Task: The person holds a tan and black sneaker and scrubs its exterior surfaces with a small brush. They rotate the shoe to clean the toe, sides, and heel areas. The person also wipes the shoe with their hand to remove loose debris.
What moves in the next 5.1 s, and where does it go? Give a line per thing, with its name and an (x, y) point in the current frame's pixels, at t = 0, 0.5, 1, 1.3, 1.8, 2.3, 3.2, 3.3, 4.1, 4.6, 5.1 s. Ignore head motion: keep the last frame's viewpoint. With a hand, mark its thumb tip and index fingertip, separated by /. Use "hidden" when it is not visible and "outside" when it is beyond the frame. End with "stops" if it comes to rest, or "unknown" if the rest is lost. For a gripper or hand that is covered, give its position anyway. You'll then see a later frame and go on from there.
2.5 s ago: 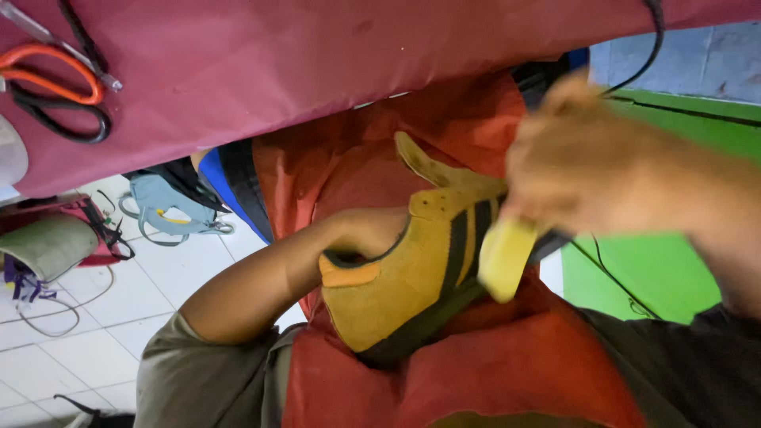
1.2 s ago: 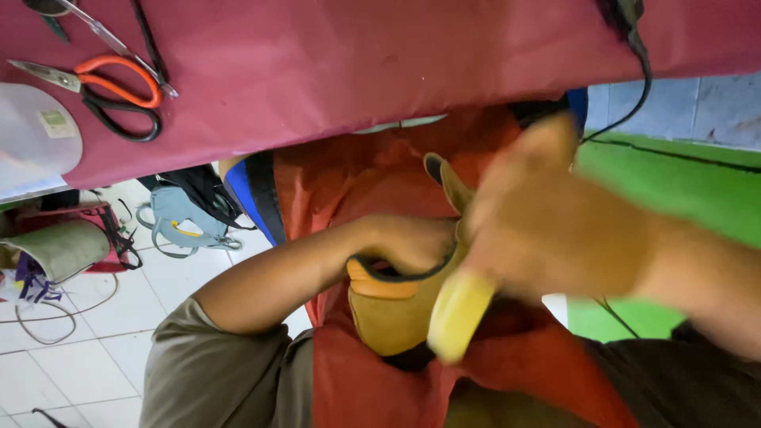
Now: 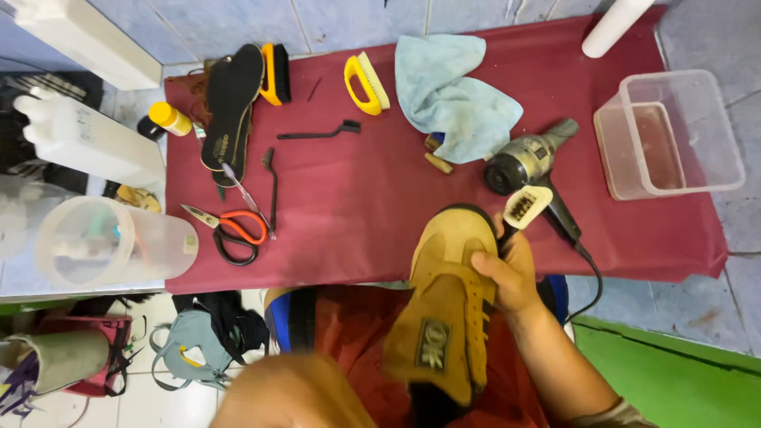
tan and black sneaker: (447, 303) (437, 320) (454, 326) (444, 324) (444, 326) (444, 322) (457, 316) (459, 317) (465, 334) (470, 333) (448, 320)
small cream brush with black handle: (523, 212) (544, 243) (489, 240) (500, 270) (498, 284) (495, 287) (497, 292) (495, 300) (501, 277) (494, 251) (495, 272)
left hand: (362, 393)/(327, 417) (421, 244)/(454, 220) (453, 234)/(480, 235) (443, 232)/(473, 230) (443, 233)/(471, 233) (448, 236)/(475, 236) (460, 236)/(489, 235) (459, 236)/(491, 237) (461, 253)/(485, 252) (469, 249)/(491, 243) (423, 240)/(460, 241)
right hand: (475, 263)/(499, 243) (532, 274)/(515, 272) (511, 277)/(514, 267) (517, 298)/(517, 289) (509, 308)/(509, 308) (508, 311)/(510, 309) (509, 312)/(509, 313) (503, 320)/(506, 319) (511, 301)/(516, 303) (514, 277)/(516, 274) (514, 297)/(510, 293)

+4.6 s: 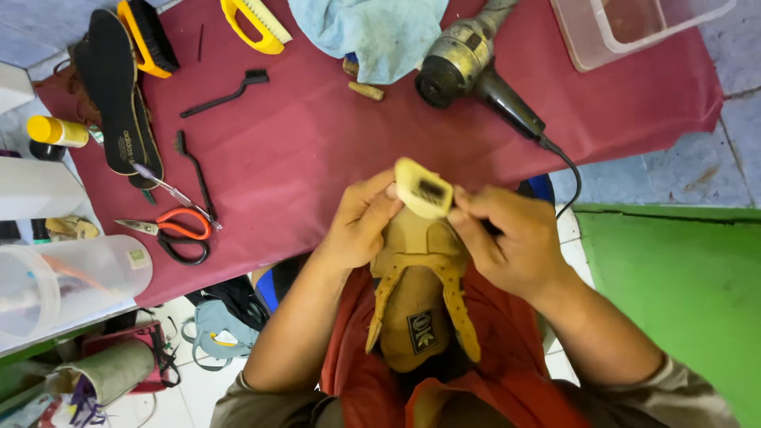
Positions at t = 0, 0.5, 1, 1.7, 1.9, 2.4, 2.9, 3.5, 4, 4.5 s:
tan and black sneaker: (421, 289) (412, 271) (397, 271) (433, 292) (434, 288) (438, 299) (438, 299) (436, 301) (425, 298) (418, 294)
small cream brush with black handle: (428, 191) (450, 207) (431, 205) (449, 240) (416, 301) (455, 248) (417, 301) (476, 237) (473, 245) (519, 153)
left hand: (400, 197)/(426, 182) (363, 195)/(407, 182) (364, 188)/(384, 155) (447, 198)/(473, 171) (448, 195)/(470, 167) (458, 211)/(483, 176) (458, 210)/(484, 176) (455, 224)/(482, 182) (426, 228)/(462, 180) (412, 249)/(442, 173)
right hand: (456, 216)/(459, 211) (475, 229)/(471, 225) (460, 234)/(459, 215) (462, 229)/(474, 214) (448, 254)/(444, 273) (466, 239)/(488, 228) (451, 271)/(451, 274) (491, 219)/(520, 203) (517, 203)/(527, 204) (525, 174)/(496, 198)

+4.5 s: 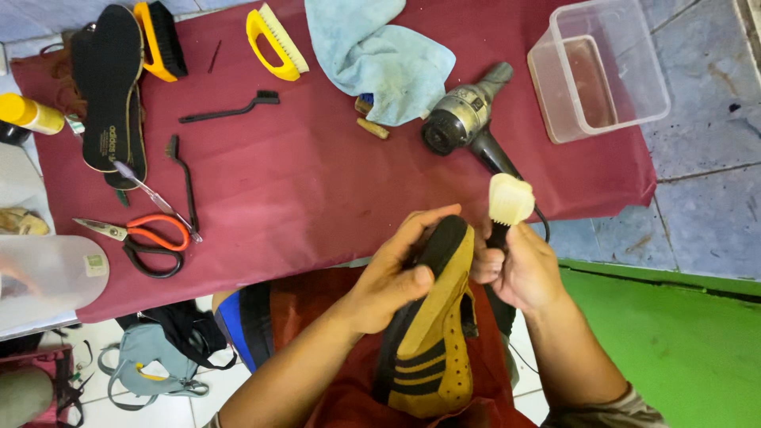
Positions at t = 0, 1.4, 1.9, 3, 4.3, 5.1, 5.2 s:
tan and black sneaker: (430, 323) (434, 341) (441, 341) (431, 330) (436, 323) (434, 317) (430, 308)
small cream brush with black handle: (509, 204) (496, 287) (483, 287) (502, 279) (460, 290) (472, 265) (421, 331)
left hand: (432, 279)/(457, 213) (442, 302)/(483, 242) (432, 302)/(480, 239) (415, 303)/(469, 239) (435, 268)/(471, 227) (438, 253)/(467, 222) (432, 246)/(464, 214)
right hand: (513, 223)/(486, 242) (526, 260)/(526, 253) (512, 256)/(509, 249) (527, 244)/(517, 242) (501, 266)/(503, 265) (530, 236)/(532, 248) (544, 226)/(549, 241)

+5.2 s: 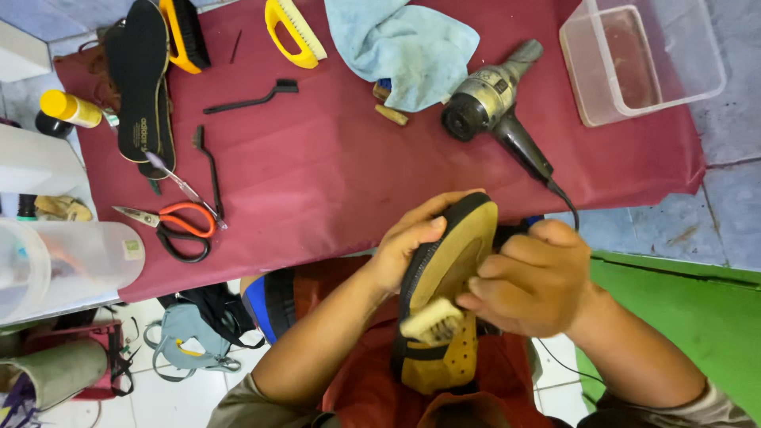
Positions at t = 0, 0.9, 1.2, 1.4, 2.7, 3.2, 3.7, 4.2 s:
tan and black sneaker: (445, 297) (442, 295) (448, 299) (432, 296) (440, 304) (429, 293) (431, 295) (437, 308)
small cream brush with black handle: (436, 320) (437, 300) (475, 263) (524, 202) (500, 201) (504, 219) (465, 268) (511, 210)
left hand: (447, 235)/(483, 201) (435, 232)/(473, 203) (434, 236)/(477, 202) (410, 221)/(456, 194) (427, 235)/(470, 204) (398, 239)/(434, 202) (412, 235)/(455, 215) (419, 242)/(461, 216)
right hand: (570, 213)/(575, 230) (491, 260)/(493, 263) (510, 237)/(523, 247) (556, 195)/(561, 194) (536, 194)/(539, 215) (555, 198)/(550, 210) (519, 184)/(552, 207) (559, 164)/(575, 201)

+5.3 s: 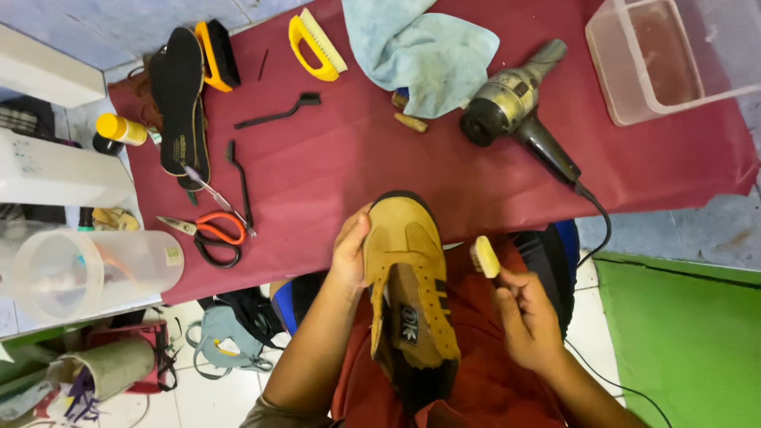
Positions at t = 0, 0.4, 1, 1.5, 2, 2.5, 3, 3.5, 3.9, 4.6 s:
tan and black sneaker: (409, 297) (432, 307) (431, 306) (429, 283) (320, 316) (314, 328) (324, 322) (342, 324) (380, 299) (388, 316)
small cream brush with black handle: (486, 260) (478, 192) (471, 196) (489, 140) (332, 155) (282, 91) (323, 120) (332, 71) (357, 52) (352, 160)
left hand: (369, 222)/(384, 208) (397, 237)/(420, 221) (396, 234)/(408, 217) (366, 261)/(417, 250) (239, 360)/(281, 220) (222, 364)/(271, 228) (235, 362)/(277, 225) (259, 346)/(299, 232) (320, 280)/(374, 241) (336, 259)/(393, 248)
right hand: (506, 300)/(499, 285) (500, 241)/(496, 227) (502, 241)/(493, 226) (457, 208)/(470, 205) (284, 349)/(326, 244) (259, 293)/(295, 211) (291, 322)/(317, 226) (299, 260)/(340, 194) (326, 207)/(369, 176) (339, 295)/(368, 230)

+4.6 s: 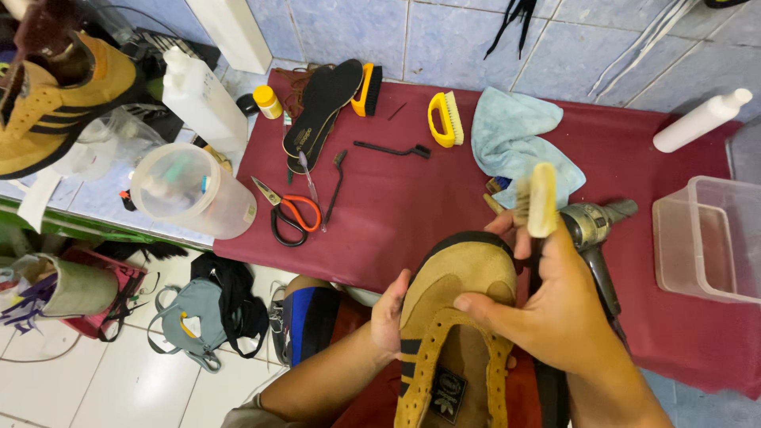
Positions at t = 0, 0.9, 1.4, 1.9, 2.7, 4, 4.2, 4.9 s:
tan and black sneaker: (459, 345) (490, 363) (485, 365) (487, 368) (493, 380) (500, 392) (483, 372) (460, 360)
small cream brush with black handle: (539, 207) (597, 228) (589, 245) (603, 277) (586, 303) (553, 314) (589, 310) (524, 297)
left hand: (406, 281)/(460, 295) (441, 296)/(503, 324) (439, 299)/(502, 330) (445, 303)/(504, 334) (462, 313)/(507, 351) (486, 327)/(512, 360) (451, 314)/(492, 342) (412, 297)/(455, 306)
right hand: (465, 300)/(523, 260) (511, 318)/(570, 283) (617, 277)/(580, 282) (620, 312)/(596, 303) (624, 324)/(625, 317) (606, 333)/(607, 335) (622, 330)/(618, 340) (534, 342)/(523, 342)

